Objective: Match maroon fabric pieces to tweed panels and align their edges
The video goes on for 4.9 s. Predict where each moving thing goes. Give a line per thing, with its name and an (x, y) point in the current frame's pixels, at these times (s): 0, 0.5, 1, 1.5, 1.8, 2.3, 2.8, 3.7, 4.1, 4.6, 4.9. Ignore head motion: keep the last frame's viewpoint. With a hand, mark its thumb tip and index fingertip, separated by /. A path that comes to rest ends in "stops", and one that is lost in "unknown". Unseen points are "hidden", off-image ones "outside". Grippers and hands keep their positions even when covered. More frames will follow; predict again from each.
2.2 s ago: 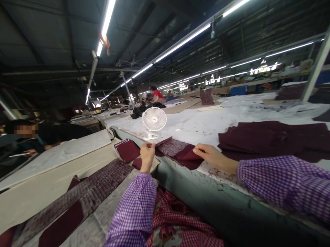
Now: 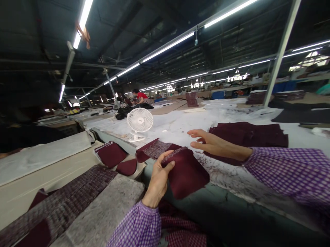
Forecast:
maroon fabric pocket piece: (187, 172) (205, 171) (204, 173) (204, 174) (203, 173) (203, 175) (204, 174) (204, 172) (202, 173) stops
left hand: (180, 161)/(173, 151) (185, 153)/(185, 151) (194, 157)/(198, 155) (194, 157)/(198, 155) (194, 157)/(198, 155) (192, 156)/(197, 156) (193, 156)/(198, 158) (191, 153)/(195, 155) (188, 158)/(191, 159) (183, 162)/(186, 164) (179, 161)/(182, 162)
right hand: (190, 147)/(184, 139) (203, 160)/(190, 146) (204, 152)/(199, 149) (203, 150)/(200, 152) (203, 151)/(201, 152) (201, 152)/(202, 154) (204, 151)/(197, 152) (205, 151)/(194, 151) (204, 155)/(197, 157) (206, 159)/(191, 159) (203, 160)/(185, 161)

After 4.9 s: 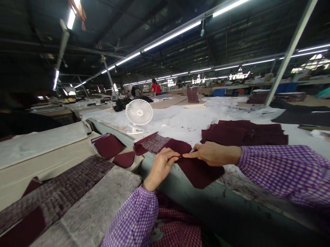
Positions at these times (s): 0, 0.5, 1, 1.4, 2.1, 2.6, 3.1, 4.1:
maroon fabric pocket piece: (201, 170) (200, 170) (200, 168) (220, 142) (228, 132) stops
maroon fabric pocket piece: (177, 146) (177, 146) (177, 146) (177, 146) (177, 147) (180, 147) (139, 140) (200, 166)
left hand: (178, 156)/(181, 156) (175, 156)/(178, 161) (178, 165)/(181, 160) (180, 163)/(177, 152) (171, 153)/(173, 155) (171, 144)/(172, 148) (126, 135)/(127, 139) (187, 146)/(186, 144)
right hand: (202, 156)/(183, 156) (202, 155)/(181, 156) (196, 157)/(185, 150) (216, 132)/(215, 133) (184, 144)/(182, 145) (180, 130)/(177, 132) (175, 149)/(173, 145) (201, 154)/(192, 143)

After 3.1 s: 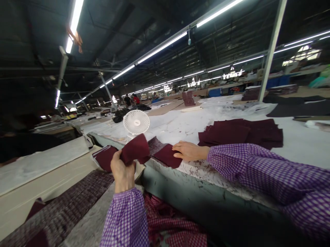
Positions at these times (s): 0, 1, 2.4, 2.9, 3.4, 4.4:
maroon fabric pocket piece: (136, 150) (194, 171) (198, 174) (198, 174) (197, 177) (195, 176)
left hand: (124, 147)/(125, 150) (185, 151)/(184, 149) (182, 159)/(186, 158) (181, 161)/(183, 163) (174, 165)/(177, 166) (171, 164)/(176, 168)
right hand: (174, 155)/(172, 151) (198, 158)/(189, 148) (199, 154)/(191, 155) (202, 157)/(189, 159) (199, 158)/(183, 160) (186, 162)/(177, 164)

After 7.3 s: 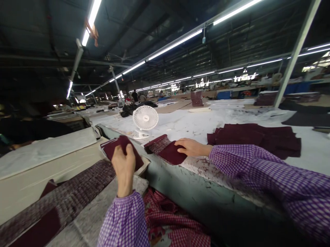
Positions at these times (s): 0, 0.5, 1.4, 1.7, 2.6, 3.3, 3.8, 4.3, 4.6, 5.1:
maroon fabric pocket piece: (124, 151) (196, 162) (205, 176) (205, 177) (205, 176) (206, 176) (205, 177) (206, 172) stops
left hand: (129, 146)/(130, 147) (211, 173)/(206, 175) (197, 154)/(200, 156) (200, 155)/(201, 159) (188, 159)/(190, 162) (195, 157)/(196, 156) (196, 156)/(196, 160) (193, 155)/(195, 157) stops
right hand: (178, 150)/(174, 147) (195, 151)/(191, 143) (210, 157)/(204, 158) (210, 157)/(205, 158) (209, 157)/(199, 157) (204, 160)/(198, 154) (204, 160)/(199, 159) (205, 157)/(199, 155) (208, 144)/(201, 143) (205, 155)/(196, 153)

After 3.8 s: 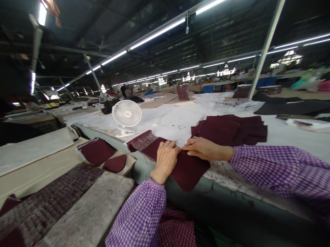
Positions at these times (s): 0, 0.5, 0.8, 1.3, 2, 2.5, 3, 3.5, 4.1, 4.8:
maroon fabric pocket piece: (189, 169) (190, 164) (191, 163) (190, 163) (190, 165) (189, 165) (190, 166) (189, 167) (197, 150) (219, 126)
maroon fabric pocket piece: (153, 148) (153, 148) (153, 148) (153, 148) (153, 148) (153, 148) (153, 148) (153, 148) (153, 148) (160, 147)
left hand: (180, 150)/(180, 154) (177, 149)/(179, 151) (178, 147)/(180, 150) (178, 147)/(178, 149) (175, 152)/(176, 151) (169, 154)/(170, 154) (166, 155)/(168, 155) (162, 156)/(166, 158) (162, 157)/(164, 158) (162, 147)/(158, 145)
right hand: (187, 153)/(183, 152) (189, 149)/(183, 149) (191, 137)/(185, 136) (189, 148)/(181, 146) (190, 150)/(178, 150) (192, 150)/(175, 152) (191, 150)/(174, 154) (188, 152)/(172, 156) (188, 141)/(192, 143) (163, 142)/(160, 143)

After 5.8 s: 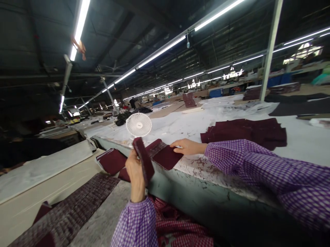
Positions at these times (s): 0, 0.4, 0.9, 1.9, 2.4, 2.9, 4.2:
maroon fabric pocket piece: (162, 154) (165, 153) (195, 169) (202, 174) (200, 174) (198, 174) (195, 177)
right hand: (175, 150)/(171, 149) (182, 136)/(183, 154) (195, 155)/(187, 143) (203, 153)/(199, 156) (201, 155)/(195, 156) (204, 156)/(193, 158) (197, 159)/(183, 160)

